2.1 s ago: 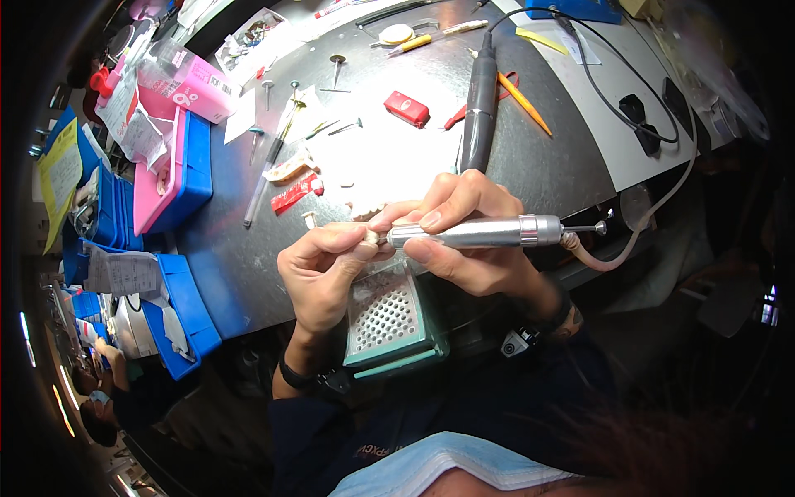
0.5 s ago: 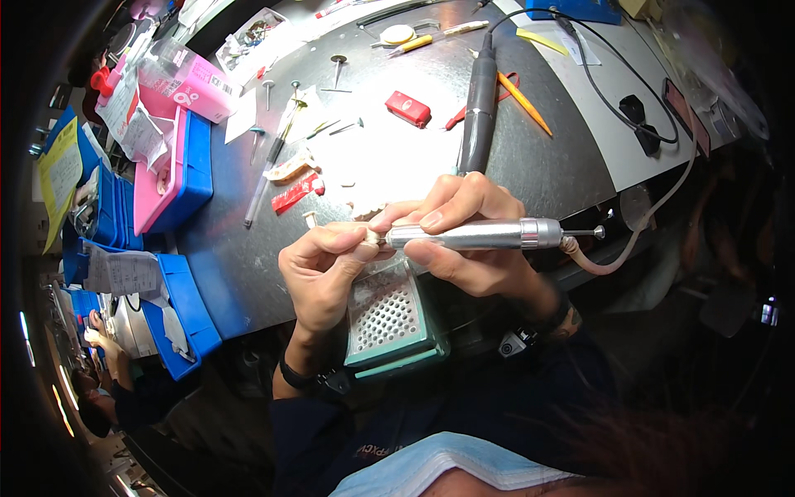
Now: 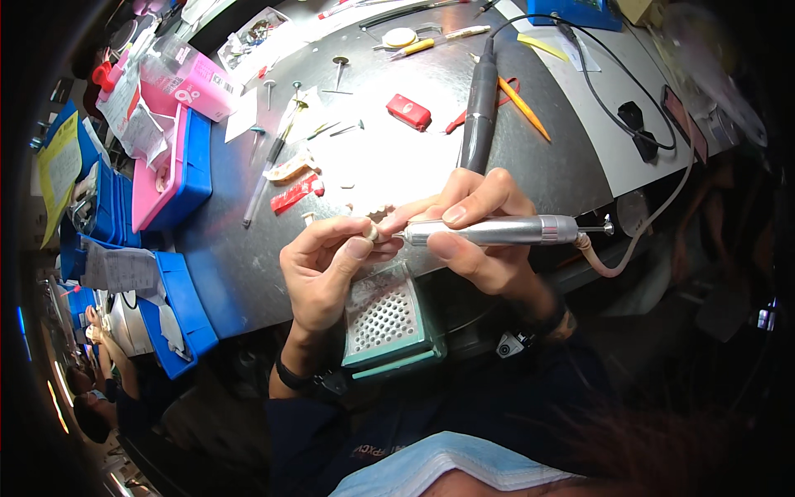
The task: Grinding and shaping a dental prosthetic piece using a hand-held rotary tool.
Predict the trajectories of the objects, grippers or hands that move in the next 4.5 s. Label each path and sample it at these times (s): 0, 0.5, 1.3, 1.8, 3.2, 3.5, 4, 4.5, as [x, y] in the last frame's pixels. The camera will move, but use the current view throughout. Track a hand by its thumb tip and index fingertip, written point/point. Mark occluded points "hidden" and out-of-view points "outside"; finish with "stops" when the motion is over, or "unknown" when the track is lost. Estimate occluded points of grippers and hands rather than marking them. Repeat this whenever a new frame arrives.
silver rotary handpiece with hose: [492, 231] [481, 249] [472, 253] [471, 255] [487, 228] [478, 217] [687, 306] [466, 209]
small white dental crown piece: [371, 231] [372, 237] [376, 238] [374, 238] [372, 228] [357, 223] [337, 217] [312, 205]
left hand: [360, 243]/[362, 224] [365, 248]/[362, 226] [371, 251]/[364, 232] [369, 251]/[362, 232] [361, 239]/[367, 218] [357, 236]/[352, 217] [335, 221]/[329, 204] [307, 208]/[306, 192]
right hand: [428, 246]/[456, 219] [415, 256]/[438, 231] [405, 259]/[424, 237] [405, 258]/[425, 238] [426, 239]/[451, 213] [412, 240]/[425, 212] [674, 269]/[695, 253] [398, 219]/[419, 186]

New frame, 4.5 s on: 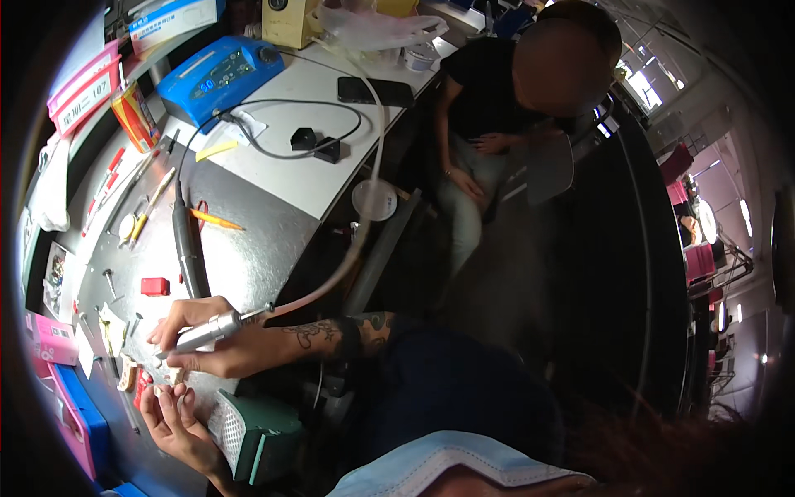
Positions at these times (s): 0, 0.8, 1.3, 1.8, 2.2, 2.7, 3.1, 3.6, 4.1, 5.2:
silver rotary handpiece with hose: [202, 334] [219, 307] [490, 291] [330, 252] [195, 363] [196, 345] [215, 337] [215, 348] stops
small white dental crown piece: [159, 390] [171, 386] [174, 385] [168, 382] [173, 382] [179, 380] [186, 379] stops
left hand: [157, 395]/[150, 383] [170, 395]/[162, 383] [172, 390]/[166, 380] [181, 395]/[156, 375] [172, 403]/[160, 389] [168, 396]/[155, 381] [190, 393]/[178, 380] [195, 393]/[183, 381] stops
right hand: [175, 371]/[167, 344] [192, 345]/[182, 319] [495, 332]/[512, 306] [250, 269]/[249, 251] [186, 416]/[171, 395] [180, 397]/[168, 372] [197, 376]/[187, 360] [200, 385]/[187, 365] stops

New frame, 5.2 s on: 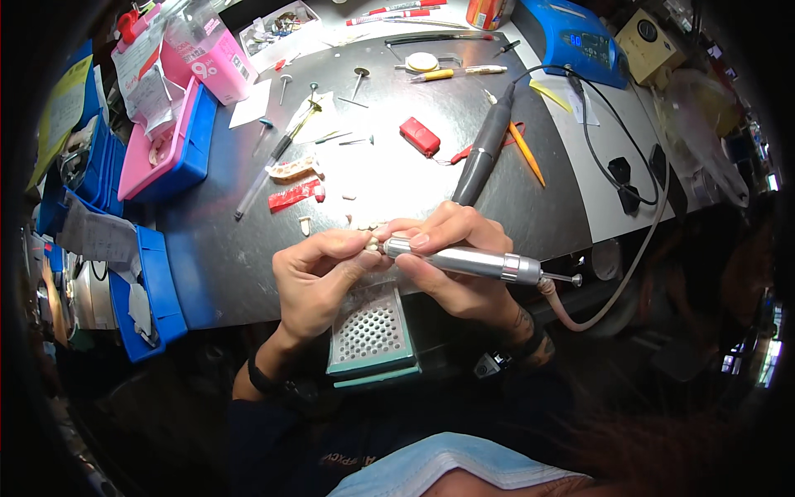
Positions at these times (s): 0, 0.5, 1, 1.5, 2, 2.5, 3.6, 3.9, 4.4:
silver rotary handpiece with hose: [465, 260] [465, 256] [470, 252] [474, 239] [450, 223] [463, 227] [465, 261] [470, 263] [466, 273]
small white dental crown piece: [373, 245] [371, 244] [372, 244] [344, 233] [321, 225] [337, 225] [373, 246] stops
left hand: [370, 261]/[370, 242] [366, 257]/[369, 238] [365, 254]/[371, 238] [345, 237]/[352, 225] [315, 227]/[319, 214] [329, 231]/[327, 218] [368, 259]/[364, 239] stops
right hand: [403, 263]/[417, 248] [405, 258]/[419, 243] [404, 258]/[419, 236] [409, 256]/[419, 235] [390, 260]/[393, 225] [398, 246]/[403, 215] [400, 269]/[420, 244] [403, 269]/[424, 247] [399, 271]/[421, 253]

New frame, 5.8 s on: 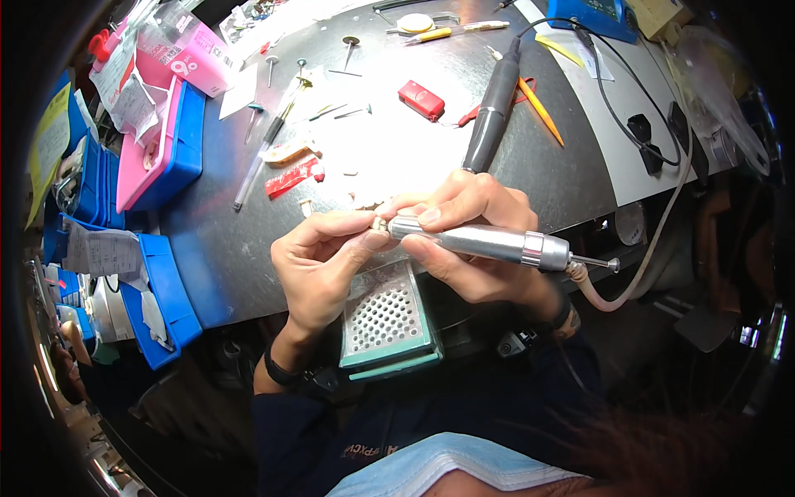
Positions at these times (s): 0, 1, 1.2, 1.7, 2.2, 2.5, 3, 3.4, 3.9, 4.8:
silver rotary handpiece with hose: [482, 241] [489, 217] [486, 221] [484, 225] [485, 224] [486, 224] [483, 234] [489, 230] [489, 222] [542, 196]
right hand: [407, 247]/[429, 223] [422, 227]/[438, 202] [415, 232]/[433, 205] [414, 233]/[430, 208] [413, 231]/[430, 208] [415, 231]/[433, 208] [412, 236]/[432, 215] [414, 235]/[433, 213] [418, 226]/[438, 206] [490, 198]/[508, 178]

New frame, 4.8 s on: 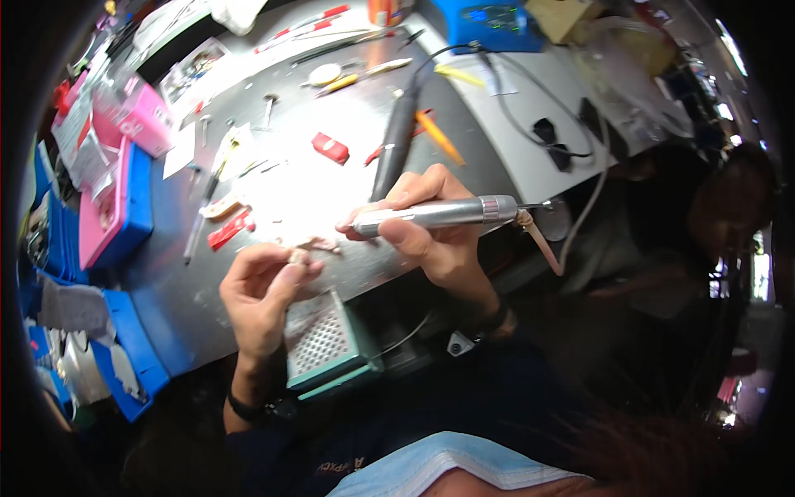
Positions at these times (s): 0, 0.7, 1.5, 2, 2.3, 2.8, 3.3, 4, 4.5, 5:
silver rotary handpiece with hose: [435, 215] [514, 266] [504, 270] [499, 277] [421, 255] [409, 255] [407, 249] [412, 254] [590, 275] [524, 240]
small white dental crown piece: [299, 257] [279, 246] [289, 244] [292, 247] [300, 258] [315, 279] [320, 276] [327, 280] hidden hidden
plaster dental arch model: [313, 244] [313, 244] [313, 244] [313, 243] [335, 261] [330, 267] [332, 265] [338, 266] [283, 240] [311, 239]
left hand: [293, 269]/[289, 242] [280, 252]/[269, 239] [296, 254]/[284, 235] [301, 254]/[289, 219] [312, 274]/[302, 237] [336, 289]/[280, 235] [340, 297]/[284, 232] [336, 293]/[292, 234] [277, 263]/[268, 240] [274, 253]/[269, 239]
right hand: [387, 225]/[402, 205] [506, 262]/[507, 254] [485, 274]/[491, 262] [477, 280]/[480, 264] [376, 268]/[386, 232] [353, 267]/[367, 231] [357, 265]/[369, 230] [359, 277]/[378, 241] [587, 252]/[546, 277] [537, 217]/[507, 213]

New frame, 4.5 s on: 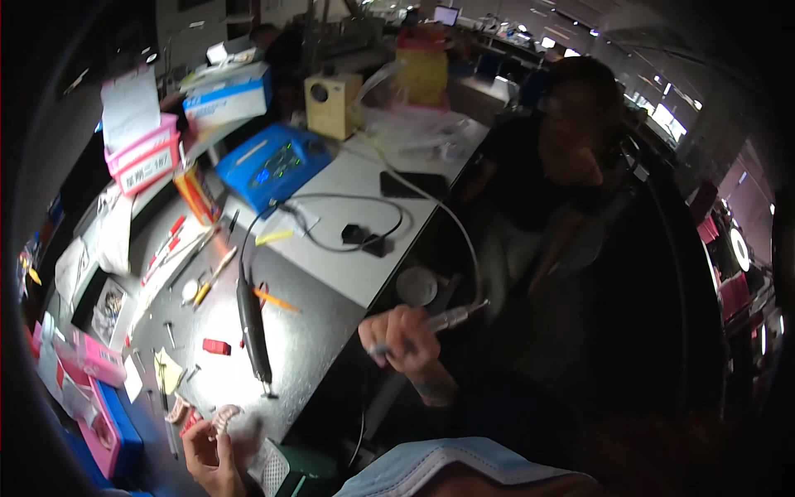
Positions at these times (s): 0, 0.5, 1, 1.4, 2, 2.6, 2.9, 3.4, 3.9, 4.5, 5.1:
silver rotary handpiece with hose: [429, 327] [380, 330] [318, 408] [283, 389] [176, 273] [166, 293] [188, 303] hidden hidden hidden hidden
black rotary handpiece with cord: [253, 331] [253, 331] [253, 331] [253, 331] [253, 330] [337, 364] [419, 372] [293, 374] [252, 361] [203, 362] [237, 364]
small black handpiece stand: [364, 240] [364, 240] [364, 240] [364, 240] [364, 240] [364, 240] [364, 240] [364, 240] [364, 240] [345, 242] [364, 244]
left hand: [230, 435]/[216, 422] [222, 429]/[212, 421] [281, 418]/[283, 390] [251, 399]/[249, 386] [173, 298]/[167, 299] [170, 305]/[161, 313] [183, 322]/[174, 331] [233, 330]/[239, 318] [200, 318]/[212, 320] [138, 323]/[151, 316] [189, 326]/[194, 328]
right hand: [407, 317]/[397, 352] [377, 308]/[356, 320] [294, 414]/[301, 393] [281, 403]/[271, 387] [251, 339]/[264, 319] [364, 395]/[352, 371] [401, 405]/[391, 386] [288, 363]/[315, 385] [338, 302]/[339, 303] [333, 259]/[344, 220] [363, 246]/[369, 210]

